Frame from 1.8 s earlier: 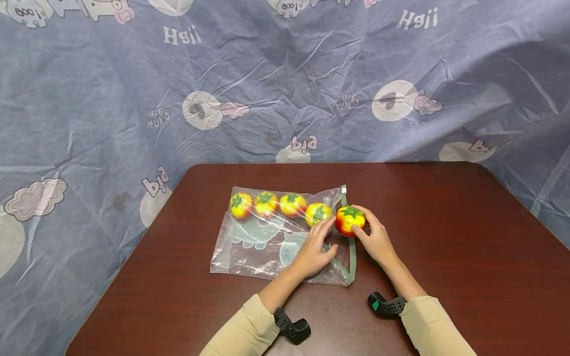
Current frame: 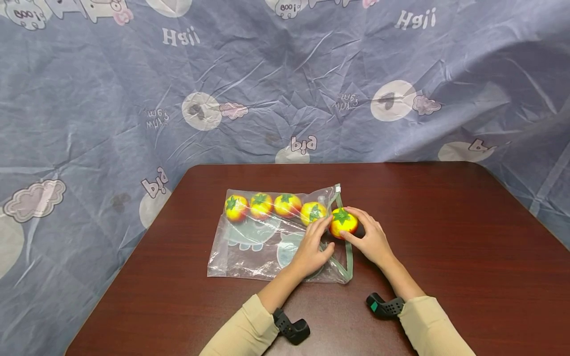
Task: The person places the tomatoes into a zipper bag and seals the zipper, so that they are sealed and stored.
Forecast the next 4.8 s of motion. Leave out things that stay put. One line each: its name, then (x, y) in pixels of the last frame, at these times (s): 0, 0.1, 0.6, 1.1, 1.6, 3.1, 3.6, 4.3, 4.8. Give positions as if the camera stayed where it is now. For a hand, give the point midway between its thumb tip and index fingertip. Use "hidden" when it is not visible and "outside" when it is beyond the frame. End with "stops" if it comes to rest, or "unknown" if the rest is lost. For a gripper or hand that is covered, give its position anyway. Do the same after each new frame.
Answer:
yellow-red tomato: (343, 222) (342, 222) (340, 222) (338, 226) (337, 226) (335, 220) (332, 224) (329, 227) (324, 230)
left hand: (340, 231) (340, 230) (338, 229) (338, 229) (338, 228) (337, 226) (336, 225) (334, 220) (331, 216)

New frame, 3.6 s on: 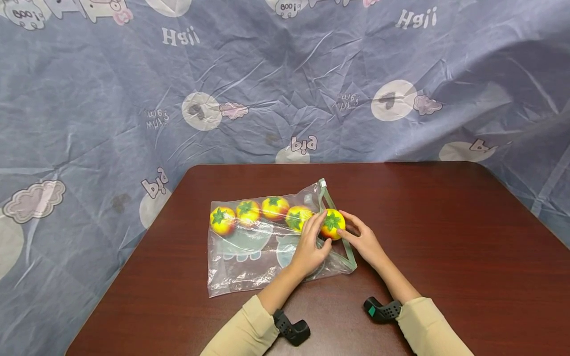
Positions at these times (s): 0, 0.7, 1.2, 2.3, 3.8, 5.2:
clear zipper bag with green seal: (275, 238) (275, 238) (273, 236) (272, 233) (273, 233) (272, 266)
yellow-red tomato: (332, 224) (329, 227) (324, 231) (313, 247) (315, 243) (305, 288)
left hand: (335, 226) (334, 221) (331, 217) (331, 213) (330, 208) (322, 209)
right hand: (345, 220) (343, 223) (342, 222) (351, 219) (332, 239) (324, 275)

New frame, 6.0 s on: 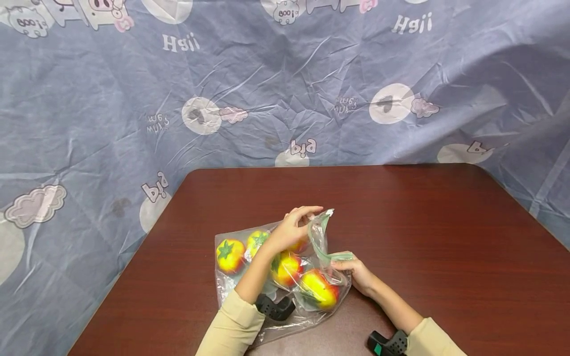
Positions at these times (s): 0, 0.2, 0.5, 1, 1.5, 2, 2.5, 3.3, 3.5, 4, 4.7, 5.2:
clear zipper bag with green seal: (281, 276) (285, 277) (294, 273) (310, 270) (307, 260) (304, 257) (313, 259) (333, 259) (335, 258) (336, 259) (338, 261) (330, 260)
yellow-red tomato: (320, 289) (325, 283) (338, 274) (353, 262) (342, 243) (333, 236) (340, 230) (343, 223) (341, 220) (337, 219) (336, 224) (336, 224)
left hand: (325, 219) (318, 211) (312, 206) (309, 205) (287, 191) (278, 189) (284, 198) (289, 201) (291, 204) (293, 210) (287, 208) (287, 208)
right hand: (335, 267) (343, 254) (356, 240) (374, 227) (369, 225) (347, 237) (361, 235) (370, 229) (372, 227) (372, 230) (389, 213) (345, 200)

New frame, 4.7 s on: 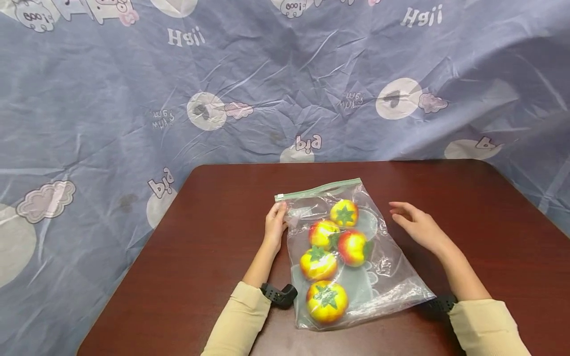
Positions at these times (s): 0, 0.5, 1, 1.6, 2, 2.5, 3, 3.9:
clear zipper bag with green seal: (345, 258) (338, 256) (335, 257) stops
right hand: (397, 210) (353, 197) (315, 199) (297, 200) (298, 201) (310, 200) (327, 199) (336, 199)

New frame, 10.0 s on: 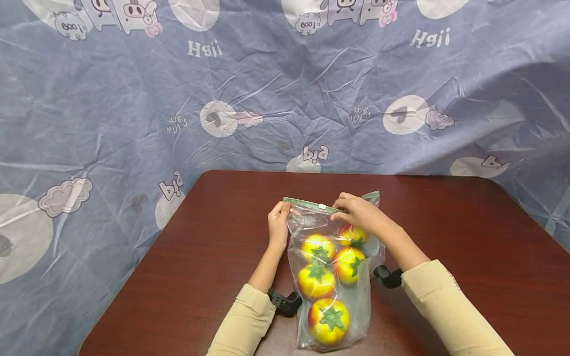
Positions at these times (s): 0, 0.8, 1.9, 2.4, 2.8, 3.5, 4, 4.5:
clear zipper bag with green seal: (333, 268) (326, 266) (333, 270) (331, 270) (325, 269) (325, 269) (326, 268) (322, 259)
left hand: (299, 205) (294, 202) (304, 204) (299, 204) (292, 204) (290, 205) (289, 209) (279, 206)
right hand: (338, 217) (363, 213) (328, 203) (336, 207) (353, 206) (386, 206) (382, 206) (355, 259)

